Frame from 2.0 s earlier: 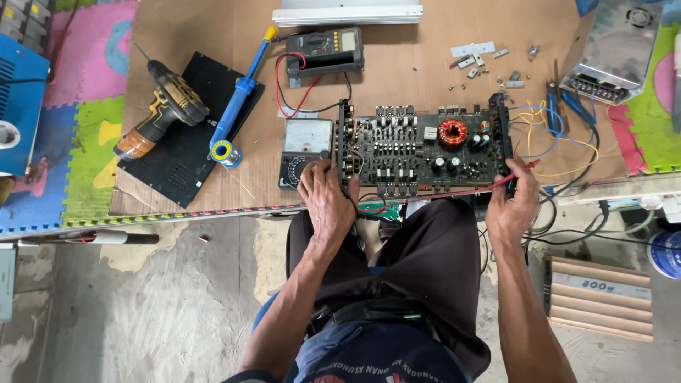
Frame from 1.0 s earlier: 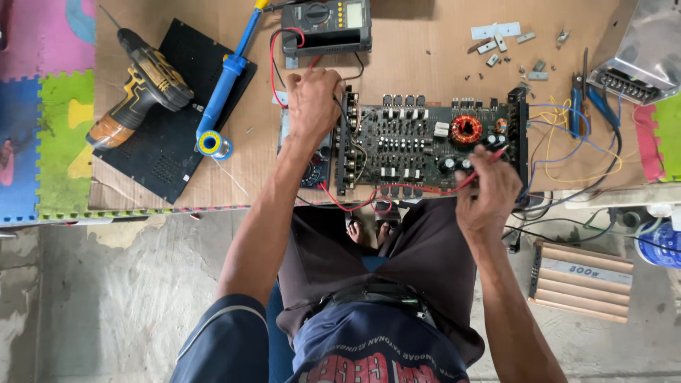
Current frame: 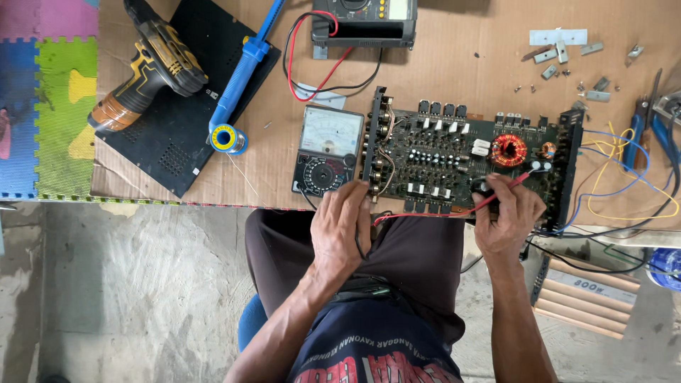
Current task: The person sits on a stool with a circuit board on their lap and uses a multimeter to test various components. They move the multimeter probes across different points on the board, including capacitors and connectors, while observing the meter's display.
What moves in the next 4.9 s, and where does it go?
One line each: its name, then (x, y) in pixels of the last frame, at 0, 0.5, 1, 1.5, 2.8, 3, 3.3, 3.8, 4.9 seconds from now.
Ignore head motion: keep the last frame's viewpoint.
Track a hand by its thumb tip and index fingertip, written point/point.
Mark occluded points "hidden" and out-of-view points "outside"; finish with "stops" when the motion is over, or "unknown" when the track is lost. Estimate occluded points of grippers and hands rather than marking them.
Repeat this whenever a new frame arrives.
red multimeter probe: (509, 186) (506, 184) (510, 187) (454, 250) (457, 166) (457, 167) (457, 164) (456, 165) (426, 145)
black multimeter probe: (356, 218) (362, 216) (366, 222) (339, 216) (409, 173) (410, 173) (410, 172) (410, 172) (398, 153)
left hand: (370, 201)/(370, 184) (374, 195)/(359, 188) (372, 210)/(365, 208) (349, 213)/(347, 199) (420, 164)/(420, 155) (421, 164)/(421, 155) (419, 164)/(421, 154) (419, 165)/(421, 155) (403, 149)/(403, 136)
right hand: (470, 193)/(487, 178) (469, 190)/(482, 178) (475, 195)/(488, 181) (441, 276)/(438, 265) (444, 163)/(449, 161) (443, 162)/(448, 159) (442, 161)/(448, 157) (439, 162)/(445, 156) (416, 140)/(417, 133)

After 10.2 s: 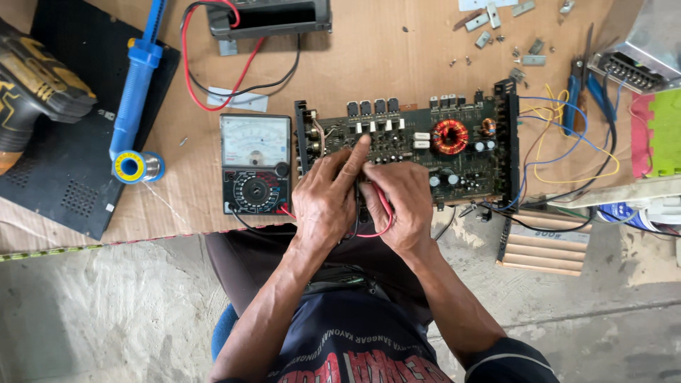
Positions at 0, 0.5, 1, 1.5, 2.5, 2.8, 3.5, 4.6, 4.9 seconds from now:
red multimeter probe: (377, 189) (348, 178) stops
black multimeter probe: (356, 185) (333, 178) stops
left hand: (354, 170)/(368, 144) (350, 163)/(354, 145) stops
right hand: (361, 184)/(363, 168) (515, 131)/(520, 82) (511, 127)/(499, 81) (509, 128)/(500, 79) (507, 128)/(495, 84) (504, 128)/(498, 79) (507, 118)/(499, 69) (510, 102)/(487, 73) (501, 103)/(482, 73)

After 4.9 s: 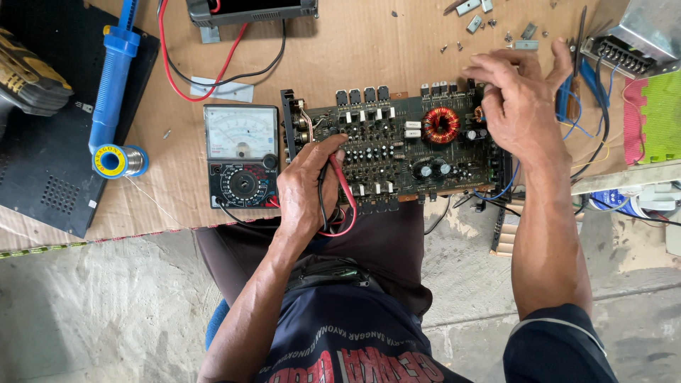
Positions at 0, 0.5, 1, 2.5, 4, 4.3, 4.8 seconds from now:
right hand: (493, 90)/(474, 59) (483, 93)/(459, 65) (448, 86)/(456, 78) (439, 92)/(437, 81) (416, 127)/(419, 122) (414, 123)/(420, 122) (414, 141)/(416, 136)

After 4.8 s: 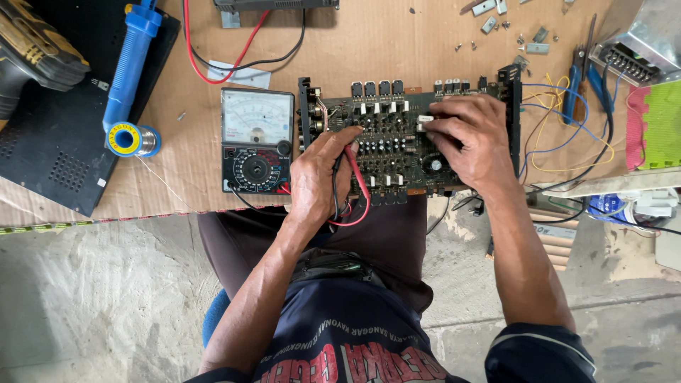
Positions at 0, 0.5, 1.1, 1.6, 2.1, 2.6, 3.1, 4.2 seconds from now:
red multimeter probe: (354, 166) (354, 167) (355, 169) (353, 168) (351, 166) (307, 197) (320, 262) (314, 272)
black multimeter probe: (338, 163) (337, 164) (336, 166) (337, 165) (335, 164) (294, 195) (308, 259) (299, 268)
left hand: (355, 147)/(362, 133) (354, 148)/(360, 134) (353, 147)/(361, 133) (354, 148)/(363, 133) (352, 145)/(361, 131) (317, 170)/(321, 150) (330, 238)/(335, 228) (319, 250)/(326, 239)
right hand: (425, 134)/(427, 129) (421, 144)/(423, 120) (413, 154)/(420, 125) (385, 176)/(395, 140) (376, 190)/(388, 151) (366, 191)/(378, 146) (343, 192)/(347, 153) (340, 187)/(350, 145)

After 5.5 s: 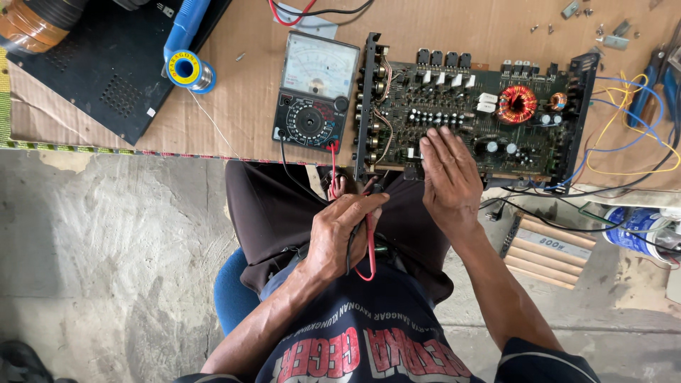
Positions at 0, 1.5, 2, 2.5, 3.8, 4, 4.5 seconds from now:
red multimeter probe: (370, 230) (374, 236) (377, 237) (398, 249) hidden hidden (436, 256)
black multimeter probe: (356, 224) (362, 231) (365, 232) (393, 242) (414, 303) (383, 307) (357, 226)
left hand: (380, 210)/(389, 199) (384, 218)/(394, 206) (386, 220)/(396, 209) (416, 235)/(431, 214) (434, 311)/(450, 294) (415, 309)/(430, 293) (367, 221)/(369, 198)
right hand: (423, 160)/(420, 139) (448, 160)/(445, 153) (452, 162)/(453, 152) (410, 222)/(418, 201) (325, 212)/(322, 168) (320, 223)/(300, 225) (374, 292)/(377, 283)

